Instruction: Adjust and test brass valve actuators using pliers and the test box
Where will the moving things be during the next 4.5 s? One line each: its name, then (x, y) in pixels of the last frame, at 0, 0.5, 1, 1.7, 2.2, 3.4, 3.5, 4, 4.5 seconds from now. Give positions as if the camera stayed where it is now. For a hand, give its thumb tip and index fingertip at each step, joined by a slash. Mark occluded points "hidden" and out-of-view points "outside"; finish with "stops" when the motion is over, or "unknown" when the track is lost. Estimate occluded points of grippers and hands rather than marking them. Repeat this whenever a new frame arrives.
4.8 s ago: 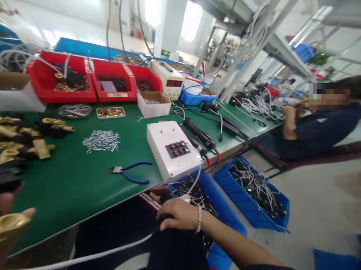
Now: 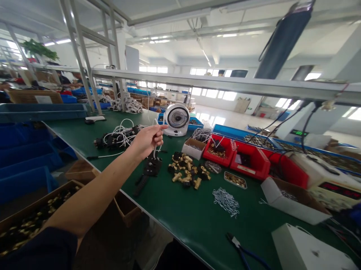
black actuator with white cable: (152, 167) (180, 186) (216, 218) (220, 227) (182, 198) (231, 249) (243, 260) outside outside
left hand: (160, 126)/(167, 128) (177, 126)/(187, 126) outside outside (187, 200)/(177, 187) (228, 250)/(233, 244) outside outside outside

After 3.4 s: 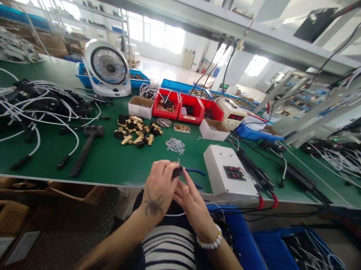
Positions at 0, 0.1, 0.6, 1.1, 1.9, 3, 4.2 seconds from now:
black actuator with white cable: (176, 171) (182, 173) (200, 207) (200, 211) (200, 218) (169, 172) (169, 164)
left hand: (176, 173)/(179, 168) (188, 189)/(193, 181) (173, 201)/(177, 199) (177, 207)/(181, 205) (174, 205)/(179, 211) (137, 140)/(137, 135) (188, 225)/(188, 193)
right hand: (187, 185)/(178, 169) (194, 183)/(181, 174) (224, 211)/(199, 189) (225, 210)/(192, 191) (226, 224)/(194, 195) (178, 168)/(166, 172) (200, 210)/(176, 186)

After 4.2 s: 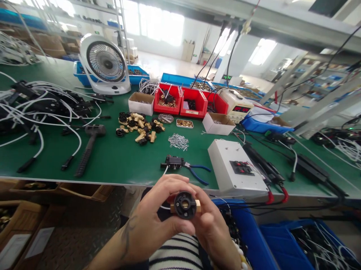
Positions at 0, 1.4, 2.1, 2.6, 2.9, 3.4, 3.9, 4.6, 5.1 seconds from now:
black actuator with white cable: (174, 162) (174, 162) (179, 163) (175, 165) (183, 176) (191, 167) (204, 186) (168, 167) (167, 167)
brass valve with black collar: (185, 205) (189, 216) (192, 208) (179, 197) (185, 205) (193, 192) (211, 218) (174, 179) (174, 177)
left hand: (196, 226)/(195, 192) (173, 203)/(176, 204) (181, 166)/(177, 156) (165, 159)/(172, 144) (177, 176)/(183, 150) (192, 201)/(181, 157) (205, 222)/(195, 175) (174, 181)/(165, 163) (174, 181)/(165, 162)
right hand: (209, 210)/(181, 184) (207, 217)/(180, 206) (199, 220)/(188, 194) (186, 202)/(179, 183) (191, 205)/(181, 188) (202, 191)/(193, 177) unknown

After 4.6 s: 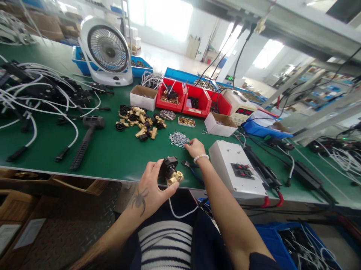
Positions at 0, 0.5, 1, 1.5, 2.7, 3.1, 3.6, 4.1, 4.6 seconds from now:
black actuator with white cable: (169, 166) (168, 165) (175, 169) (171, 171) (181, 176) (179, 176) (173, 166) (173, 168) (173, 169)
brass valve with black collar: (175, 178) (175, 176) (181, 191) (177, 186) (188, 202) (185, 203) (177, 180) stops
blue-handled pliers: (193, 170) (193, 170) (193, 170) (193, 170) hidden hidden (193, 170) (229, 154) (193, 173)
small metal cotter pin: hidden (189, 141) (186, 170) (175, 174) hidden hidden hidden hidden hidden
small metal cotter pin: hidden hidden hidden (190, 146) (184, 182) (181, 185) hidden hidden hidden
left hand: (175, 180)/(166, 160) (174, 180)/(166, 160) (178, 193)/(172, 160) (177, 188)/(170, 164) (185, 205)/(178, 164) (181, 207)/(179, 168) (177, 183)/(172, 159) (177, 185)/(173, 160) (177, 187)/(175, 161)
right hand: (185, 141)/(187, 140) (187, 140)/(186, 141) (195, 163)/(194, 162) (189, 144)/(188, 142) (191, 177)/(188, 179) (189, 182)/(184, 186) (190, 174)/(193, 164) (215, 162)/(214, 156) (203, 169)/(202, 165)

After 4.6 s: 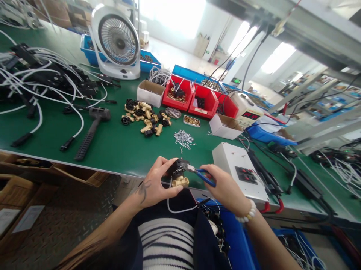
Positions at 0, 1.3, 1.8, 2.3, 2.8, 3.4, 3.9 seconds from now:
blue-handled pliers: (199, 173) (242, 165) (204, 173) (268, 154) (197, 176) (227, 171) (208, 171)
right hand: (209, 171)/(208, 166) (219, 168)/(218, 164) (213, 172)/(210, 168) (228, 164)/(226, 158) (213, 171)/(209, 169) (218, 171)/(214, 167) (213, 174)/(210, 172)

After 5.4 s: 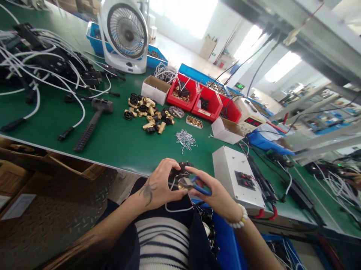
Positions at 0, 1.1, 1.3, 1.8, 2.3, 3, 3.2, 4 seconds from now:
blue-handled pliers: (195, 186) (206, 183) (248, 186) (203, 183) (250, 183) (242, 178) (202, 180) (227, 176)
left hand: (184, 189)/(182, 170) (184, 190)/(180, 177) stops
right hand: (190, 187)/(186, 169) (216, 182)/(212, 179) (224, 181)/(223, 176) (215, 184)/(210, 180) (225, 179)/(222, 174) (228, 176)/(224, 172) (218, 182)/(210, 178) (221, 177)/(216, 173)

